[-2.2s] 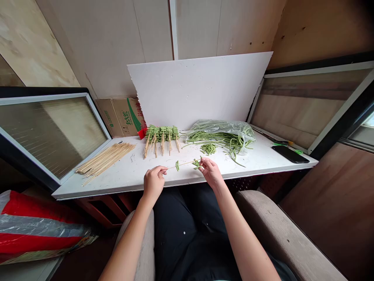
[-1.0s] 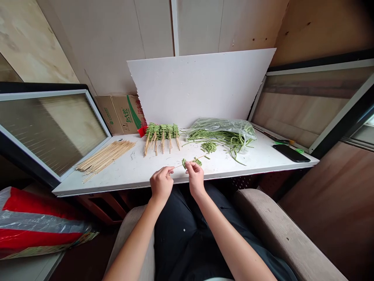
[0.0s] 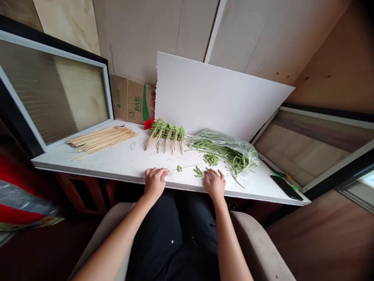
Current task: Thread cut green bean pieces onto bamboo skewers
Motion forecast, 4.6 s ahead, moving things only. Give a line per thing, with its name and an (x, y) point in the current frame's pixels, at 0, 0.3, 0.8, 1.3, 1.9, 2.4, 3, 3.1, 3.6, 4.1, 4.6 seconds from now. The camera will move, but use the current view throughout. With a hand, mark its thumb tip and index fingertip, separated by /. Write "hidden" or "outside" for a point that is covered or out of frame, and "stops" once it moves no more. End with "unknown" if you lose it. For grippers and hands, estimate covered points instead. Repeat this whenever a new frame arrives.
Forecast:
bamboo skewer with green bean pieces: (180, 169) (178, 170) (175, 171) (176, 174) stops
cut green bean piece: (181, 168) (178, 170) (175, 172) (176, 174) stops
cut green bean piece: hidden hidden (206, 176) (208, 174) (206, 174) (201, 173) (198, 174) stops
right hand: (206, 175)/(204, 172) (207, 175)/(204, 173) (210, 176)/(209, 171) (210, 173)/(212, 167) (207, 173)/(206, 171) (203, 172)/(201, 170) (200, 175)/(198, 172) stops

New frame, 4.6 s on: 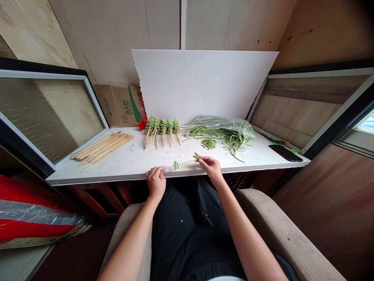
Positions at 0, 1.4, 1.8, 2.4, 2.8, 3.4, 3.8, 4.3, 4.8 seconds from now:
cut green bean piece: (198, 158) (196, 160) (195, 157) (195, 158) (193, 158) (196, 158) (187, 161) (181, 163) (180, 162)
right hand: (199, 160)/(199, 158) (198, 160)/(196, 160) (196, 159)/(195, 159) (195, 160)/(194, 161) (194, 158)/(193, 160) (198, 157)/(196, 159) (188, 161)/(188, 164) (184, 163)/(183, 164) (203, 162)/(199, 157)

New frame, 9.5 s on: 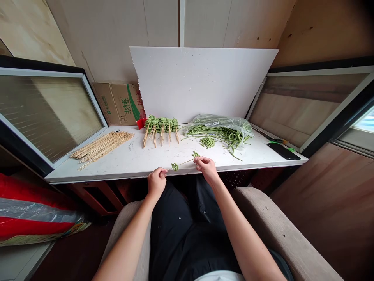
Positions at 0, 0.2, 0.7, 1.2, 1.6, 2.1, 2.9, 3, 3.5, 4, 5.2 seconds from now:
bamboo skewer with green bean pieces: (177, 165) (177, 166) (176, 166) (177, 166) (177, 166) (177, 166) (174, 161) (175, 160) (175, 159) (176, 158) (179, 158)
cut green bean piece: (195, 158) (194, 159) (192, 159) (189, 161) (183, 162) (180, 165) (175, 160) (175, 159) (176, 159) (177, 157) (180, 157)
cut green bean piece: hidden hidden hidden hidden hidden hidden hidden hidden hidden (200, 157) (197, 150)
left hand: (163, 171)/(167, 173) (163, 171)/(167, 173) (160, 175)/(166, 174) (162, 172)/(168, 172) (161, 172)/(168, 171) (163, 172)/(169, 172) (163, 168)/(166, 170) (163, 168)/(167, 170) (163, 167)/(167, 169) (164, 165)/(167, 167) (166, 165)/(169, 165)
right hand: (195, 158)/(194, 161) (194, 159)/(194, 161) (192, 160)/(193, 161) (189, 161)/(191, 164) (183, 162)/(185, 166) (180, 164)/(181, 167) (197, 162)/(197, 157) (197, 163)/(197, 157) (200, 160)/(201, 158) (201, 156)/(201, 158) (199, 151)/(197, 150)

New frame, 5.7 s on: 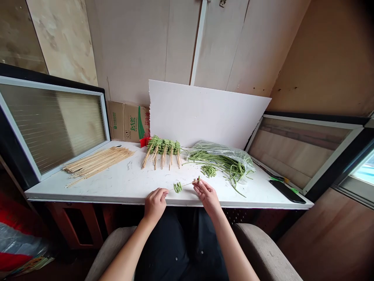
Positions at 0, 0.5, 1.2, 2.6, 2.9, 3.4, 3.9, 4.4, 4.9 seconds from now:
cut green bean piece: (198, 180) (198, 180) (198, 182) (180, 185) (178, 183) (179, 184) (182, 186) stops
right hand: (200, 182)/(197, 179) (200, 181)/(197, 180) (199, 183)/(199, 182) (188, 186)/(187, 184) (202, 185)/(200, 183) (203, 183)/(200, 182) (199, 182)/(197, 181) stops

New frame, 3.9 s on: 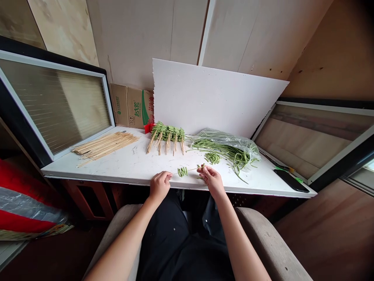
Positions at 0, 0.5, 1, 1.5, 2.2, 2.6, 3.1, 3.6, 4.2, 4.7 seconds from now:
cut green bean piece: (202, 166) (202, 166) (201, 168) (201, 167) (200, 167) (191, 168) (185, 169) stops
right hand: (203, 167)/(201, 167) (203, 168)/(201, 167) (203, 168)/(201, 169) (203, 167)/(201, 167) (199, 168)/(198, 172) (193, 169)/(192, 168) (200, 175)/(199, 177) (205, 168)/(204, 166) stops

